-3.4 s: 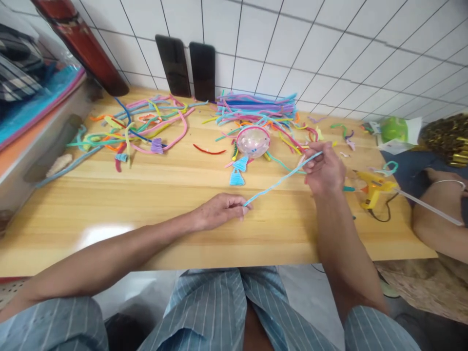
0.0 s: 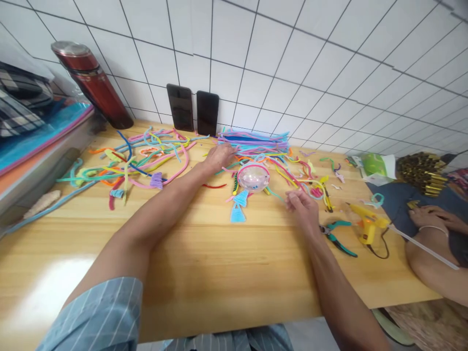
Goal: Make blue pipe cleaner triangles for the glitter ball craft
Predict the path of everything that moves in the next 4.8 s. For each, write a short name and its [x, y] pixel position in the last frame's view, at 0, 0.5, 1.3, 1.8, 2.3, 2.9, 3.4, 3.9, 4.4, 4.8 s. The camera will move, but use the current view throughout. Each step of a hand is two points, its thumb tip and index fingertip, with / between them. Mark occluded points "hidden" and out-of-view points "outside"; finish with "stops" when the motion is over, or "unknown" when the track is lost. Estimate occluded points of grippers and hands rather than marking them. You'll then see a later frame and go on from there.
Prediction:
light blue pipe cleaner: hidden [261, 122] [257, 141] [248, 131] [241, 119] hidden hidden hidden hidden hidden
left hand: [235, 154]/[238, 154] [230, 138]/[232, 139] [237, 146]/[238, 147] [226, 139]/[227, 143] [227, 133]/[226, 140] [234, 142]/[231, 132] [231, 141]/[229, 142] [216, 106]/[216, 110] [240, 230]/[244, 233] [238, 223]/[242, 224]
right hand: [288, 192]/[286, 195] [300, 181]/[298, 182] [271, 146]/[272, 150] [266, 146]/[260, 147] [251, 148]/[245, 145] [284, 135]/[282, 135] [314, 182]/[310, 182] [320, 196]/[313, 197] [300, 176]/[292, 179] [284, 157]/[285, 157]

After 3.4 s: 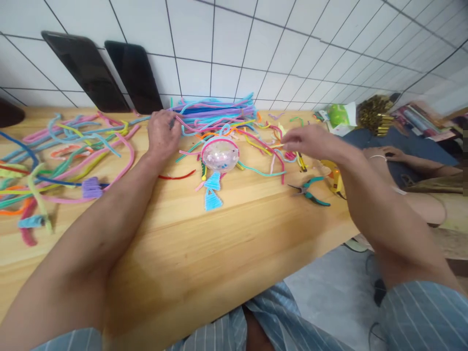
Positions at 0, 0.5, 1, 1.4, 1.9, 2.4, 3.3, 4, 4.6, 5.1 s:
left hand: [183, 116]/[183, 119] [134, 62]/[142, 71] [215, 219]/[222, 219] [215, 210]/[220, 209] [214, 209]/[220, 208] [213, 210]/[219, 212] [182, 182]/[192, 177] [193, 129]/[196, 130] stops
right hand: [285, 146]/[282, 147] [292, 160]/[285, 162] [269, 143]/[262, 148] [250, 125]/[251, 125] [228, 121]/[229, 124] [231, 119]/[232, 121] [234, 110]/[230, 113] [215, 116]/[209, 120] [207, 118]/[204, 121] [215, 106]/[214, 110]

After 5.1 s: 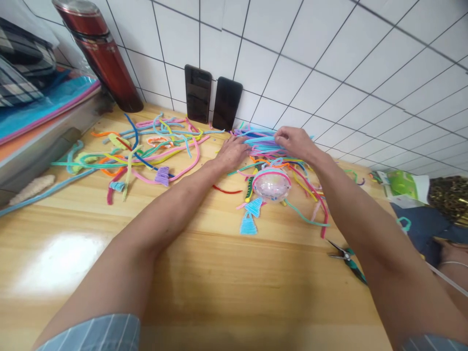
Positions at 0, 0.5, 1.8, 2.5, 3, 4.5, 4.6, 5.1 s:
light blue pipe cleaner: hidden [266, 125] [379, 213] [282, 237] [283, 248] [294, 254] stops
blue pipe cleaner triangle: [248, 225] [248, 225] [248, 225] [249, 221] [259, 255] [253, 247] stops
left hand: [248, 151]/[251, 150] [249, 147]/[252, 139] [246, 105]/[236, 120] [253, 227]/[249, 222] [267, 255]/[259, 246] [260, 253]/[254, 240] stops
right hand: [278, 139]/[274, 141] [270, 137]/[267, 136] [376, 231]/[359, 229] [257, 226]/[254, 217] [263, 242]/[260, 238] [284, 245]/[285, 254] [283, 247]/[284, 258] [282, 245]/[283, 254]

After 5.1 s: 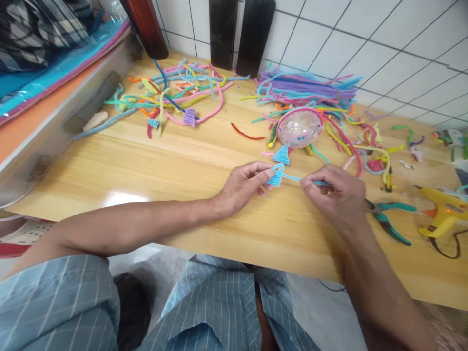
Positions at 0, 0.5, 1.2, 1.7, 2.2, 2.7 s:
light blue pipe cleaner: [316, 182] [305, 187] [306, 191] [306, 190] [307, 190] [310, 190]
blue pipe cleaner triangle: [276, 177] [278, 184] [280, 187] [276, 186] [281, 186] [274, 174]
left hand: [281, 172]/[277, 173] [287, 177]/[281, 181] [288, 182]/[277, 183] [283, 174]/[273, 183] [291, 185]/[277, 184] [281, 173]/[267, 173]
right hand: [305, 180]/[305, 188] [281, 181]/[280, 182] [282, 181]/[285, 187] stops

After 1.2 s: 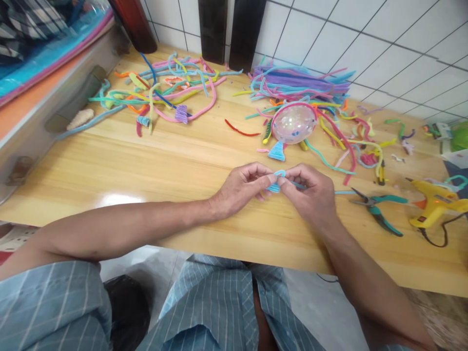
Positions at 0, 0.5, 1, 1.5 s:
blue pipe cleaner triangle: [275, 183] [270, 183] [275, 181] [265, 169]
left hand: [283, 178]/[273, 180] [277, 170]/[268, 180] [286, 181]/[272, 180] [276, 169]/[262, 169]

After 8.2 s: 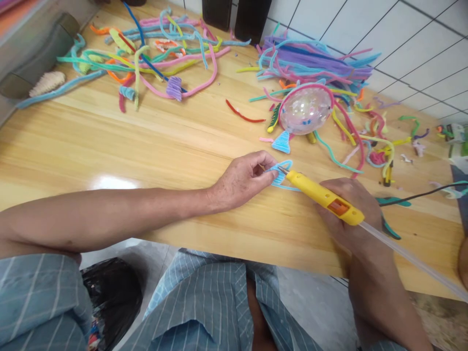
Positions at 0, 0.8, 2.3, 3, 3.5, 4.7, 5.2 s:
yellow hot glue gun: [327, 199] [328, 200] [329, 200] [329, 200] [331, 200] hidden outside

